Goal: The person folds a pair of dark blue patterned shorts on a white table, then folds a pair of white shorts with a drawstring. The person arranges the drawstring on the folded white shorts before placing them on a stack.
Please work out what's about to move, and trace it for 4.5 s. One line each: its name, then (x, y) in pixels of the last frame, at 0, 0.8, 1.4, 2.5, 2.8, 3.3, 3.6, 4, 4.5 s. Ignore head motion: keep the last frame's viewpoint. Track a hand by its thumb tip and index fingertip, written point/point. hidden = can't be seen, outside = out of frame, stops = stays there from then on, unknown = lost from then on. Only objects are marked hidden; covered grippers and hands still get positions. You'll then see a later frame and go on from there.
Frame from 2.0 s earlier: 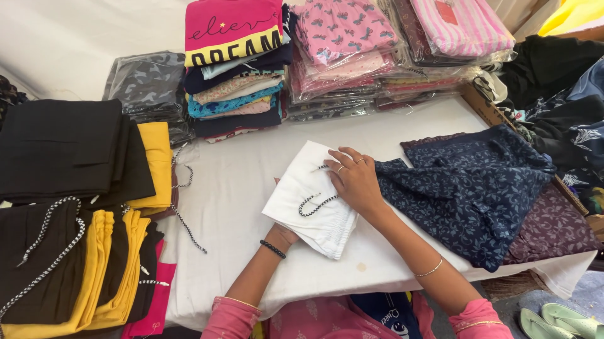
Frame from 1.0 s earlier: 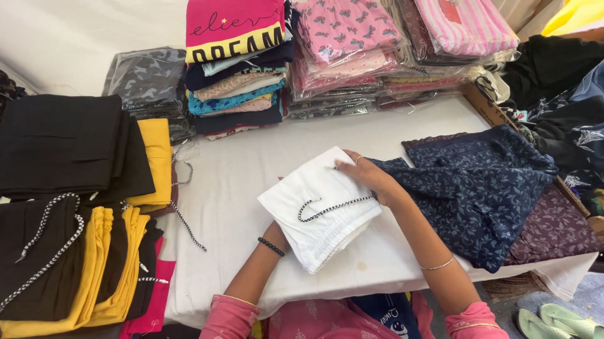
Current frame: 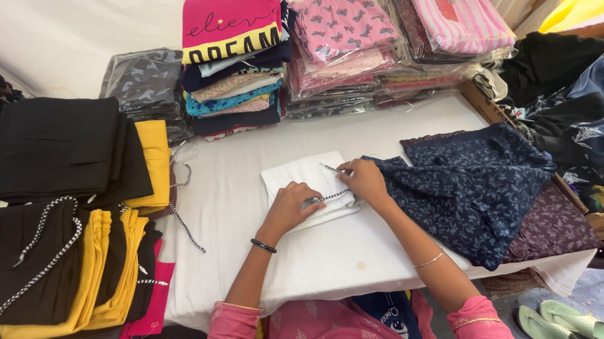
left hand: (324, 209)/(319, 198) (265, 170)/(305, 166) (319, 182)/(330, 188) (316, 179)/(320, 172) (324, 192)/(327, 187) (315, 188)/(318, 182) (315, 188)/(320, 181) (316, 191)/(325, 180) (312, 186)/(307, 186)
right hand: (339, 177)/(340, 169) (340, 164)/(343, 158) (327, 181)/(312, 172) (329, 171)/(319, 168) (329, 172)/(319, 160) (325, 177)/(314, 173) (327, 179)/(320, 167) (332, 172)/(328, 168) (347, 176)/(342, 172)

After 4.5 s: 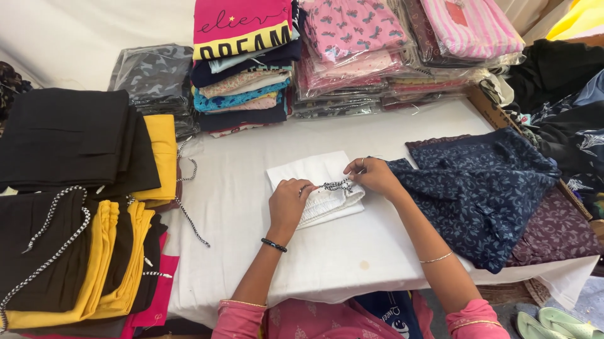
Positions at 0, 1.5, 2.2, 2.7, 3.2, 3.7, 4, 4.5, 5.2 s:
white shorts with drawstring: (314, 189) (315, 190) (314, 190) (312, 189) (311, 188) (309, 188) (314, 176) (342, 200) (331, 193)
left hand: (316, 188)/(311, 188) (284, 181)/(268, 205) (291, 175)/(273, 186) (347, 232)/(340, 180) (337, 206)/(336, 183) (326, 195)/(324, 176) (315, 196)/(309, 168) (297, 201)/(305, 186) (299, 178)/(296, 177)
right hand: (351, 178)/(346, 174) (342, 176)/(367, 193) (334, 185)/(359, 193) (338, 176)/(357, 173) (345, 158)/(351, 174) (333, 194)/(323, 173) (338, 172)/(339, 153) (366, 155)/(363, 150) (348, 169)/(355, 154)

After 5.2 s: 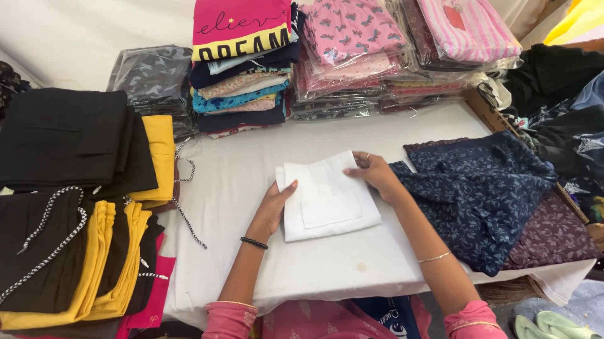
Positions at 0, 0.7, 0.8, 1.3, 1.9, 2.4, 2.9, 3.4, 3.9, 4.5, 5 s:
left hand: (295, 181)/(293, 180) (274, 174)/(289, 178) (270, 172)/(289, 177) (290, 179)/(293, 183) (282, 180)/(286, 188) (285, 183)/(279, 193) (292, 190)/(277, 195) (291, 182)/(284, 175) (304, 188)/(295, 169) (292, 186)/(271, 174) (289, 179)/(287, 172)
right hand: (345, 172)/(351, 157) (342, 159)/(343, 154) (346, 155)/(345, 152) (345, 157)/(345, 138) (344, 164)/(352, 156) (348, 175)/(354, 155) (352, 184)/(358, 165) (342, 169)/(348, 152) (316, 179)/(320, 159) (334, 180)/(354, 158) (344, 164)/(348, 149)

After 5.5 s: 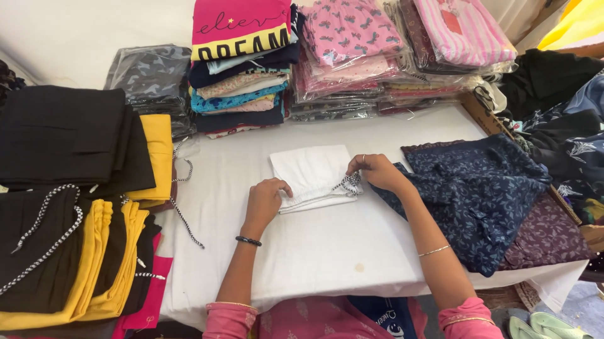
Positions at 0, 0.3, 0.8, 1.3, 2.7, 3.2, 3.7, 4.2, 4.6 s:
left hand: (276, 196)/(289, 196) (309, 195)/(309, 186) (317, 207)/(311, 188) (293, 198)/(309, 191) (338, 190)/(335, 177) (337, 184)/(341, 182) (341, 185)/(333, 162) (336, 181)/(339, 188) (338, 186)/(335, 203)
right hand: (361, 175)/(349, 171) (352, 185)/(347, 176) (347, 208)/(339, 186) (376, 192)/(343, 189) (344, 180)/(336, 165) (351, 169)/(345, 159) (356, 163)/(350, 153) (381, 150)/(379, 129) (373, 158)/(371, 142)

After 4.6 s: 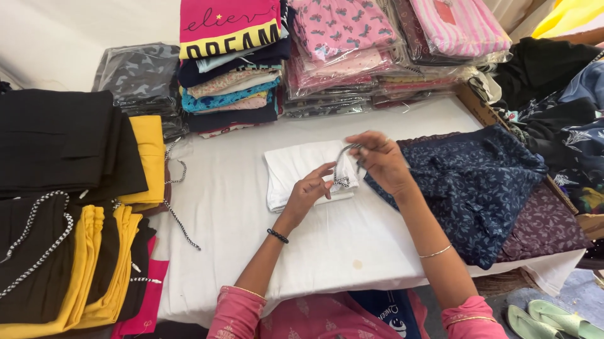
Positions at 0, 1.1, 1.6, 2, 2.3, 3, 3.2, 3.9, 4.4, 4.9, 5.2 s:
white shorts with drawstring: (308, 174) (307, 176) (308, 176) (308, 178) (307, 177) (308, 178) (308, 180) (305, 179) (302, 179) (296, 170) (297, 169)
left hand: (330, 181)/(327, 198) (322, 177)/(335, 184) (324, 178)/(340, 183) (318, 176)/(330, 181) (316, 178)/(330, 182) (313, 187)/(315, 176) (303, 182)/(306, 182) (275, 177)/(264, 200) (241, 174)/(239, 193) (311, 182)/(309, 166) (340, 200)/(332, 168)
right hand: (364, 151)/(361, 135) (337, 167)/(338, 158) (334, 174)/(337, 169) (330, 196)/(319, 186) (324, 195)/(318, 189) (375, 140)/(376, 137) (389, 140)/(392, 140) (388, 159)/(394, 156) (389, 161)/(395, 158) (346, 163)/(341, 155) (343, 181)/(341, 173)

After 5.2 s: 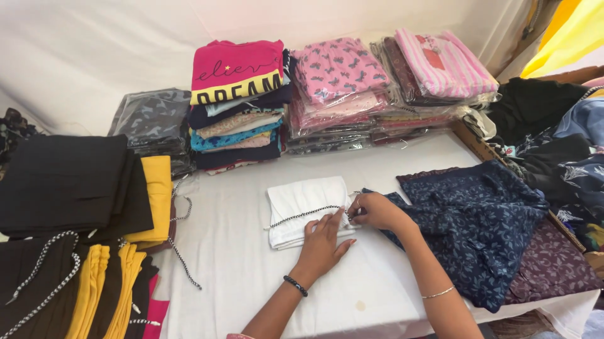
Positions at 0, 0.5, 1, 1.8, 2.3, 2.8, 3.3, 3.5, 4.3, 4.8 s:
left hand: (352, 241)/(344, 210) (350, 238)/(340, 213) (350, 237)/(342, 214) (344, 228)/(343, 215) (343, 227)/(346, 212) (365, 264)/(373, 252) (372, 271)/(371, 265) (310, 208)/(320, 207) (341, 234)/(346, 227) (349, 234)/(349, 227)
right hand: (355, 222)/(352, 214) (367, 194)/(368, 194) (366, 193)/(368, 192) (403, 173)/(402, 168) (363, 230)/(353, 222) (373, 225)/(371, 216) (369, 222)/(371, 213) (370, 218)/(369, 210) (350, 246)/(339, 226) (347, 211)/(342, 207)

